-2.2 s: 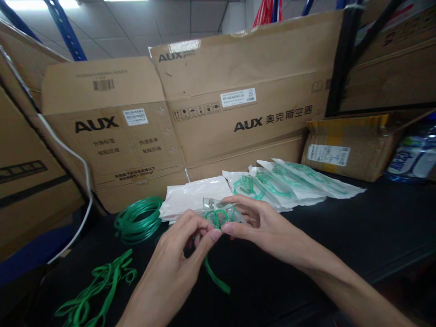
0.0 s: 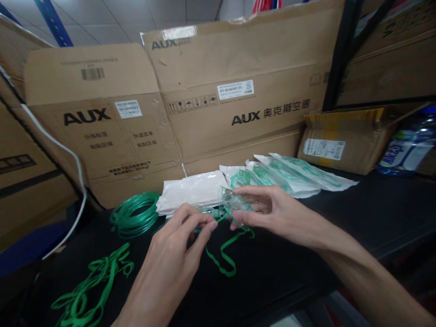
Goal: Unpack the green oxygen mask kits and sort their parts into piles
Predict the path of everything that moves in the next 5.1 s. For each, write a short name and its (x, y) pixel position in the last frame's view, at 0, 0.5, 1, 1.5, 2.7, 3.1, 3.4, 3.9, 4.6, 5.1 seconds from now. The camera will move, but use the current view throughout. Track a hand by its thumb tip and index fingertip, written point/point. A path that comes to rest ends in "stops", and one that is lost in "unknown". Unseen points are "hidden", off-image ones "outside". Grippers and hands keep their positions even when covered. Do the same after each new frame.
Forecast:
clear green oxygen mask: (236, 204) (232, 209) (245, 195) (238, 222) (239, 205) (241, 190) (243, 190) (225, 215) (219, 212) (221, 216)
green elastic strap: (226, 250) (216, 253) (218, 254) (219, 260) (216, 263) (179, 253) (100, 278) (89, 300) hidden hidden
metal nose clip: hidden hidden hidden hidden hidden hidden hidden (221, 212) (209, 212) (210, 217)
left hand: (212, 224)/(215, 229) (220, 228)/(220, 225) (209, 233)/(210, 241) (219, 236)/(224, 240) (216, 253)/(220, 257) (185, 225)/(188, 229) (105, 246)/(108, 250) (200, 218)/(203, 231) (206, 211)/(213, 209) (214, 220)/(216, 211)
right hand: (230, 218)/(220, 197) (229, 227)/(219, 201) (239, 205)/(234, 189) (232, 232)/(235, 225) (231, 216)/(230, 204) (237, 203)/(235, 191) (237, 202)/(235, 190) (229, 230)/(219, 205) (213, 213)/(210, 196) (217, 219)/(209, 199)

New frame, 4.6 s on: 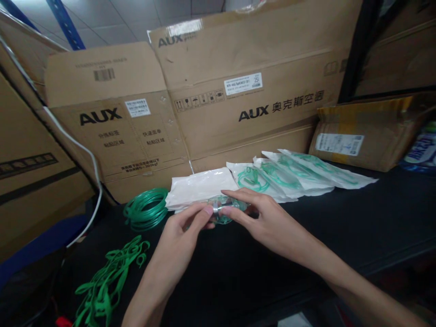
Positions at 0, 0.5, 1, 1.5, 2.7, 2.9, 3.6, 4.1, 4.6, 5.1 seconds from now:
clear green oxygen mask: (227, 208) (229, 212) (227, 218) (232, 207) (233, 218) (234, 221) (238, 219) (238, 214) (252, 207) (263, 206)
metal nose clip: (217, 208) (218, 213) (221, 218) (224, 204) (224, 207) (224, 213) (227, 220) (224, 218) (206, 214) (158, 277)
left hand: (214, 207)/(221, 205) (222, 215)/(224, 207) (222, 216)/(221, 208) (225, 213)/(224, 218) (226, 215)/(224, 217) (224, 216)/(225, 208) (230, 228)/(231, 210) (228, 224)/(229, 207) (209, 222)/(208, 211) (164, 285)/(168, 247)
right hand: (221, 208)/(218, 192) (225, 215)/(217, 195) (224, 213)/(212, 199) (228, 205)/(218, 192) (228, 207)/(217, 198) (228, 209)/(215, 204) (232, 221)/(226, 209) (237, 226)/(229, 210) (252, 218)/(243, 197) (264, 216)/(251, 189)

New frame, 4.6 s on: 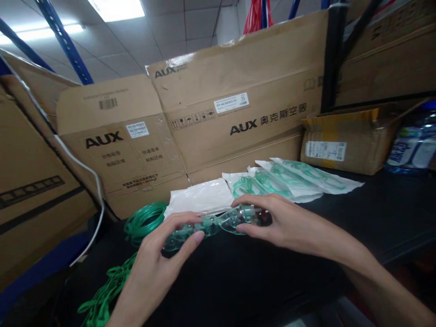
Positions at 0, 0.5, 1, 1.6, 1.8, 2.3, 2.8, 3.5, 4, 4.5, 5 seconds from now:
clear green oxygen mask: (240, 218) (247, 216) (245, 219) (245, 218) (244, 219) (243, 220) (243, 220) (243, 212) (212, 217) (212, 224) (212, 224)
metal nose clip: (198, 227) (158, 293) (154, 293) (155, 293) (157, 293) (157, 292) (159, 295) (155, 286) hidden hidden hidden
left hand: (200, 234)/(200, 224) (162, 299)/(166, 261) (152, 282)/(155, 278) (147, 293)/(144, 305) (147, 293)/(139, 307) (153, 296)/(142, 313) (159, 307)/outside (161, 277)/(163, 266) (203, 224)/(207, 218) stops
right hand: (238, 229)/(232, 209) (248, 226)/(238, 201) (248, 229)/(238, 203) (247, 230)/(237, 205) (247, 231)/(236, 205) (246, 231)/(236, 205) (246, 231)/(236, 207) (245, 223)/(236, 203) (220, 219)/(214, 207) (222, 231)/(213, 215) (220, 231)/(213, 218)

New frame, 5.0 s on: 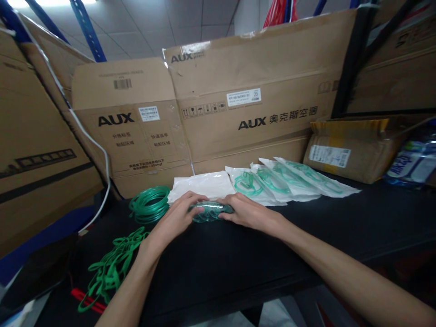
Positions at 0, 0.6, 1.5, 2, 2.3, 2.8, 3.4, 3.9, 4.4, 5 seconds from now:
white and clear kit pouch: (316, 178) (316, 178) (309, 162) (257, 171) (232, 179) (201, 157) (195, 160) (208, 166) (208, 167) (188, 167)
coiled green oxygen tubing: hidden hidden hidden hidden hidden (207, 158) (200, 160) (213, 166) (213, 167) (245, 161)
oxygen mask with green strap: hidden hidden hidden hidden hidden (197, 157) (192, 157) (205, 163) (205, 166) (222, 169)
left hand: (203, 207)/(209, 201) (202, 204)/(212, 198) (209, 196)/(215, 196) unknown
right hand: (221, 217)/(214, 205) (227, 187)/(224, 183) (306, 149)/(309, 150) (262, 148)/(265, 152) (240, 158)/(244, 162) (226, 176)/(214, 177) (237, 167)/(239, 173) (241, 155)/(230, 170) (227, 174)/(228, 178) (255, 153)/(259, 155)

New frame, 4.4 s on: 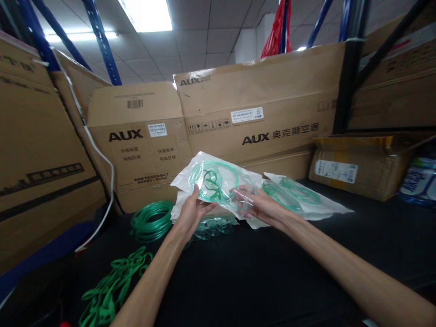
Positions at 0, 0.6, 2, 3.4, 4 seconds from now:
white and clear kit pouch: (215, 183) (193, 182) (210, 200) (206, 201) (206, 201)
coiled green oxygen tubing: (219, 183) (251, 177) (262, 254) (240, 277) (239, 278)
oxygen mask with green strap: (211, 182) (227, 185) (247, 297) (230, 311) (229, 307)
left hand: (201, 184)/(208, 184) (181, 189)/(187, 185) (215, 201)/(210, 197) (238, 280)/(238, 287) (235, 279)/(231, 300)
right hand: (234, 191)/(235, 195) (261, 169)/(265, 171) (271, 230)/(275, 248) (244, 292)/(243, 296) (246, 292)/(246, 302)

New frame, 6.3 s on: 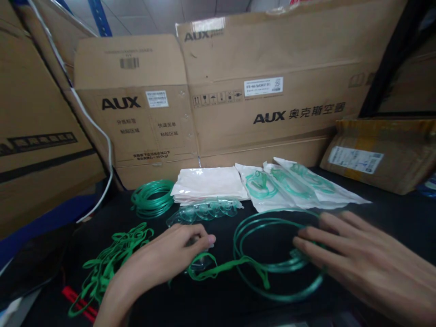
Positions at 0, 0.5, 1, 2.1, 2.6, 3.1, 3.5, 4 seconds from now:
coiled green oxygen tubing: (279, 254) (313, 181) (240, 195) (248, 221) (241, 188) (154, 169) (146, 192) (146, 192)
oxygen mask with green strap: (204, 263) (210, 255) (211, 260) stops
left hand: (213, 234)/(209, 249) (226, 221)/(226, 222) (215, 203)/(210, 188) (222, 209)/(223, 220) (216, 201)/(221, 203) (139, 188)/(137, 180) (126, 195)/(126, 204) (193, 225)/(192, 242)
right hand: (318, 260)/(289, 250) (298, 148)/(278, 153) (256, 177)/(255, 175) (267, 212)/(275, 228) (258, 200)/(265, 210) (179, 168)/(183, 170) (164, 166)/(166, 165) (232, 242)/(223, 229)

